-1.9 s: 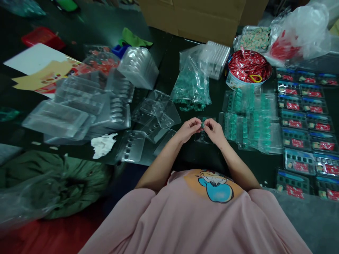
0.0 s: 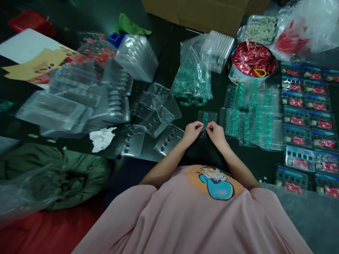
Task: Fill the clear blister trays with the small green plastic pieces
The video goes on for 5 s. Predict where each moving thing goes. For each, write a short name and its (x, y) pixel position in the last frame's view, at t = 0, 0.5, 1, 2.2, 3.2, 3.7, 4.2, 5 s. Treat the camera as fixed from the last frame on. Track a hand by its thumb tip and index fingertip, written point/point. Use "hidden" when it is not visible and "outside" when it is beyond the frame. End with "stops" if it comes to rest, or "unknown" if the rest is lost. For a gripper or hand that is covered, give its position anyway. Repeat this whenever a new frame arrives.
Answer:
small green plastic piece: (204, 128) (204, 128) (204, 128) (204, 121) (206, 121) (203, 121) (202, 122) (204, 126)
left hand: (202, 128)/(204, 127) (200, 129)/(206, 129) (202, 131)/(206, 131) (202, 124)/(205, 118) (204, 124)/(203, 118) (203, 125)/(203, 118) (201, 125)/(200, 119) (200, 126)/(200, 121)
right hand: (208, 129)/(207, 129) (209, 128)/(206, 129) (206, 130)/(204, 129) (205, 124)/(204, 123) (209, 119)/(208, 121) (205, 124)/(202, 123) (205, 123)/(202, 125) (211, 128)/(208, 129)

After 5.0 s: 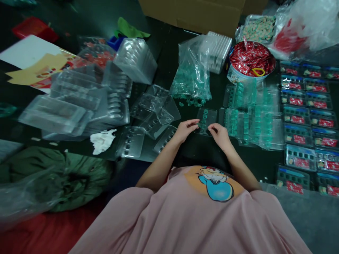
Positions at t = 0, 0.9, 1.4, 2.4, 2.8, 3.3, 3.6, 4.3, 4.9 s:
left hand: (199, 127)/(199, 121) (204, 131)/(205, 128) (201, 132)/(205, 129) (204, 134)/(203, 132) (204, 132)/(203, 131) (202, 131)/(204, 131) (201, 131)/(202, 130) (202, 128)/(202, 125) (202, 129)/(202, 124)

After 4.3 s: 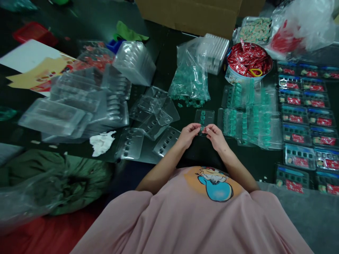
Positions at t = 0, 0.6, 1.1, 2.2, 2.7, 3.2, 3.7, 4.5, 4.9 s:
clear blister tray with green pieces: (204, 122) (204, 122) (204, 122) (204, 122) (204, 122) (204, 120) (203, 123) (212, 124) (204, 126)
left hand: (201, 128)/(201, 126) (201, 130)/(201, 125) (201, 130)/(200, 125) (200, 130)/(203, 130) (201, 134)/(204, 131) (200, 131)/(200, 127) (192, 124)/(196, 119) (200, 130)/(205, 124) (179, 126)/(181, 123)
right hand: (206, 128)/(206, 129) (205, 129)/(206, 130) (205, 129)/(206, 130) (207, 134)/(206, 135) (208, 136)/(206, 138) (207, 137)/(204, 137) (208, 138)/(205, 140) (212, 140)/(209, 141) (182, 129)/(181, 130)

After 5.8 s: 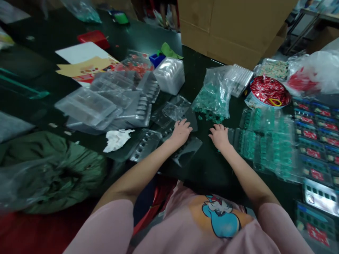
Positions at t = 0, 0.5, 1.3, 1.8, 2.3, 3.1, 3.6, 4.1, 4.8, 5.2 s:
clear blister tray with green pieces: (229, 138) (223, 140) (256, 140) (279, 154) (272, 151) stops
clear blister tray: (186, 120) (188, 122) (200, 124) (224, 142) stops
small green plastic piece: hidden hidden hidden hidden hidden (217, 125) (220, 128) (219, 131) stops
left hand: (190, 134)/(193, 133) (191, 134)/(193, 134) (203, 138)/(204, 138) (223, 157)/(223, 159) (223, 159)/(223, 156) (217, 129)/(216, 122) (219, 128)/(217, 125) (221, 128)/(218, 130) stops
right hand: (210, 134)/(210, 131) (215, 158)/(214, 149) (269, 149)/(263, 151) (272, 154)/(268, 154) (238, 137)/(234, 135) (218, 128)/(217, 125) (224, 128)/(221, 128) (222, 132)/(220, 132) (220, 134)/(220, 134) (225, 134)/(221, 134)

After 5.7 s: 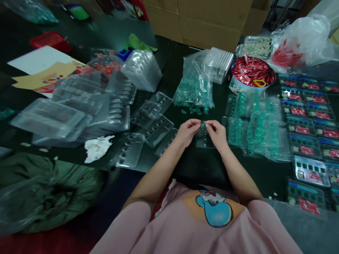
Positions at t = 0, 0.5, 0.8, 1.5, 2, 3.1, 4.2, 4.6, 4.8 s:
small green plastic piece: (203, 124) (204, 125) (201, 127) (200, 129) (199, 135) (202, 136) (194, 139) (192, 139) (190, 138)
left hand: (201, 125)/(199, 123) (203, 128)/(201, 124) (201, 130)/(200, 125) (199, 130)/(199, 125) (198, 137)/(198, 133) (201, 137)/(203, 136) (192, 130)/(190, 134) (167, 112)/(171, 116) (98, 38)/(97, 52)
right hand: (206, 125)/(203, 125) (207, 125)/(206, 127) (214, 123)/(212, 123) (209, 127)/(207, 129) (207, 131)/(208, 130) (201, 135)/(205, 135) (194, 140)/(187, 128) (189, 138)/(181, 130) (200, 133)/(194, 125)

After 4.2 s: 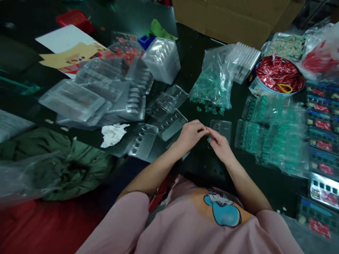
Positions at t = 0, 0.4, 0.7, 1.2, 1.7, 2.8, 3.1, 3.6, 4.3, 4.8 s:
small green plastic piece: (209, 139) (208, 139) (207, 139) (211, 140) (216, 141) (217, 146) (214, 141) (218, 139) (222, 125) (221, 126)
left hand: (209, 130)/(206, 133) (186, 108)/(189, 113) (127, 20)/(124, 35) (183, 100)/(179, 102) (213, 144)/(214, 141) (216, 146)/(214, 141) (213, 140)/(212, 135) (218, 142)/(217, 135) (219, 125)/(222, 123) (219, 125)/(221, 125)
right hand: (209, 140)/(204, 127) (205, 138)/(198, 128) (217, 134)/(212, 126) (209, 142)/(205, 138) (214, 143)/(215, 141) (218, 142)/(217, 144) (216, 143)/(218, 143) (217, 139)/(219, 140) (221, 127)/(222, 124) (222, 130)/(223, 126)

